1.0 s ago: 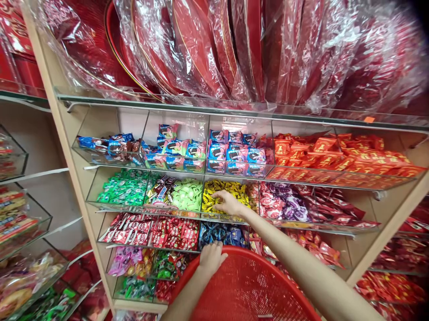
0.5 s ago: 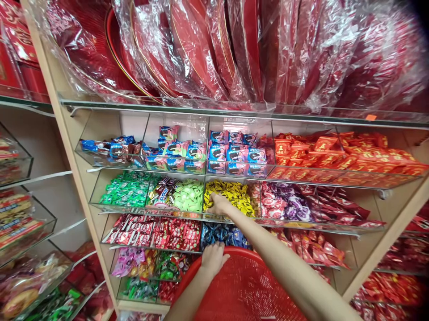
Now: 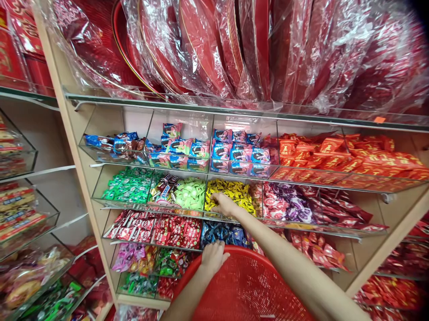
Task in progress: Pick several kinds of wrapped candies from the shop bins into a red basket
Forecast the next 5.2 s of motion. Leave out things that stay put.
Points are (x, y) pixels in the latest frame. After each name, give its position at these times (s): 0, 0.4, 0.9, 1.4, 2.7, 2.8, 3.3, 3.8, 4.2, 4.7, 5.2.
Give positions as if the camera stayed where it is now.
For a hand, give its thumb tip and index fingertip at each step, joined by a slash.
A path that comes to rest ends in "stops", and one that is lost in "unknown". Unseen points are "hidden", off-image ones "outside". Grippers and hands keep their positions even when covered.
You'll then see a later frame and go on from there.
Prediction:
red plastic mesh basket: (244, 301) (245, 303) (244, 305) (244, 306) outside outside outside outside outside outside outside
handful of yellow wrapped candies: hidden hidden (218, 205) (221, 198) outside outside outside hidden hidden hidden hidden
right hand: (212, 211)/(211, 201) (212, 211)/(210, 202) (214, 207)/(213, 205) (219, 197)/(220, 197) outside outside outside outside (235, 223)/(232, 220) (215, 213)/(220, 203) (221, 208)/(220, 204)

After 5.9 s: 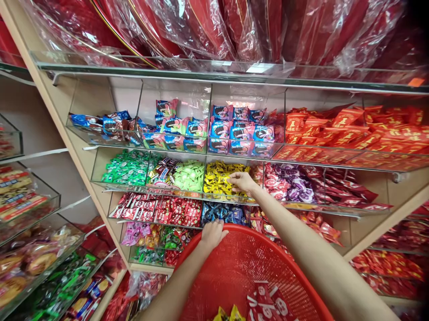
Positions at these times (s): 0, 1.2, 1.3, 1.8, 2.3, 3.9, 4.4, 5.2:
red plastic mesh basket: (245, 291) (251, 318) outside outside outside outside outside (245, 295)
handful of yellow wrapped candies: (230, 181) (223, 250) (226, 294) outside hidden hidden hidden hidden
right hand: (224, 180)/(228, 179) (228, 246)/(222, 241) (228, 296)/(224, 291) outside outside unknown

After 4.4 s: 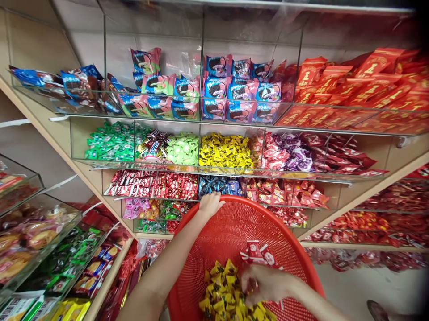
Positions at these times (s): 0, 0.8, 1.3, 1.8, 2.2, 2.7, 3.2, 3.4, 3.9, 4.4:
red plastic mesh basket: (243, 272) (239, 253) (236, 248) (236, 247) (236, 248) (235, 246) (237, 248) (238, 249) (241, 255) (243, 271)
handful of yellow wrapped candies: hidden hidden hidden hidden hidden hidden hidden (223, 155) (233, 149) (235, 263)
right hand: (251, 309)/(245, 296) (217, 158)/(220, 154) (208, 168)/(216, 157) (209, 165)/(216, 158) (216, 161)/(217, 161) (215, 168)/(214, 159) (219, 166)/(217, 159) (222, 162)/(221, 156) (231, 151)/(236, 147) (242, 272)/(236, 258)

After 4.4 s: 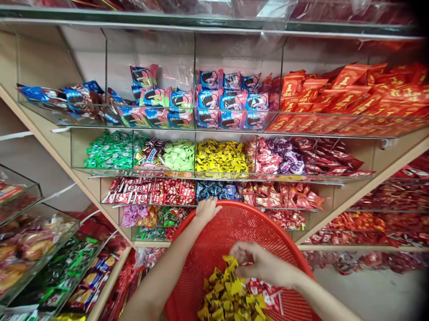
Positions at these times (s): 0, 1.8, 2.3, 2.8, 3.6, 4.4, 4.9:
red plastic mesh basket: (241, 276) (242, 275) (243, 275) (242, 272) (238, 258) stops

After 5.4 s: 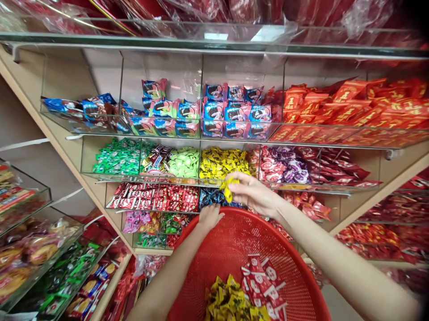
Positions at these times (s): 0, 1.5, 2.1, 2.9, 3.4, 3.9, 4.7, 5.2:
red plastic mesh basket: (245, 281) (247, 287) (248, 286) (240, 268) (238, 263) (239, 264) (244, 279) (248, 289)
handful of yellow wrapped candies: (228, 188) outside hidden hidden hidden hidden hidden hidden
handful of yellow wrapped candies: hidden hidden hidden hidden (212, 169) (215, 165) (217, 234) outside
right hand: (229, 187)/(228, 180) outside (230, 296)/(220, 284) (209, 169)/(210, 161) (208, 177)/(209, 164) (209, 168)/(212, 162) (214, 241)/(212, 234) outside

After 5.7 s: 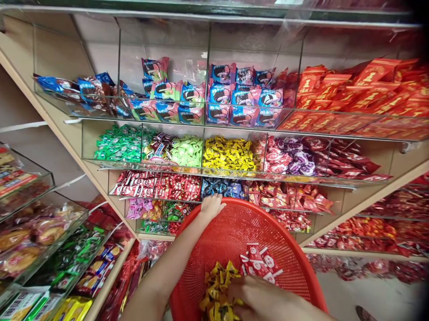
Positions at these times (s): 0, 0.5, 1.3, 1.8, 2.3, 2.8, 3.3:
red plastic mesh basket: (246, 272) (244, 268) (238, 251) (239, 251) (239, 252) (240, 255) (240, 256)

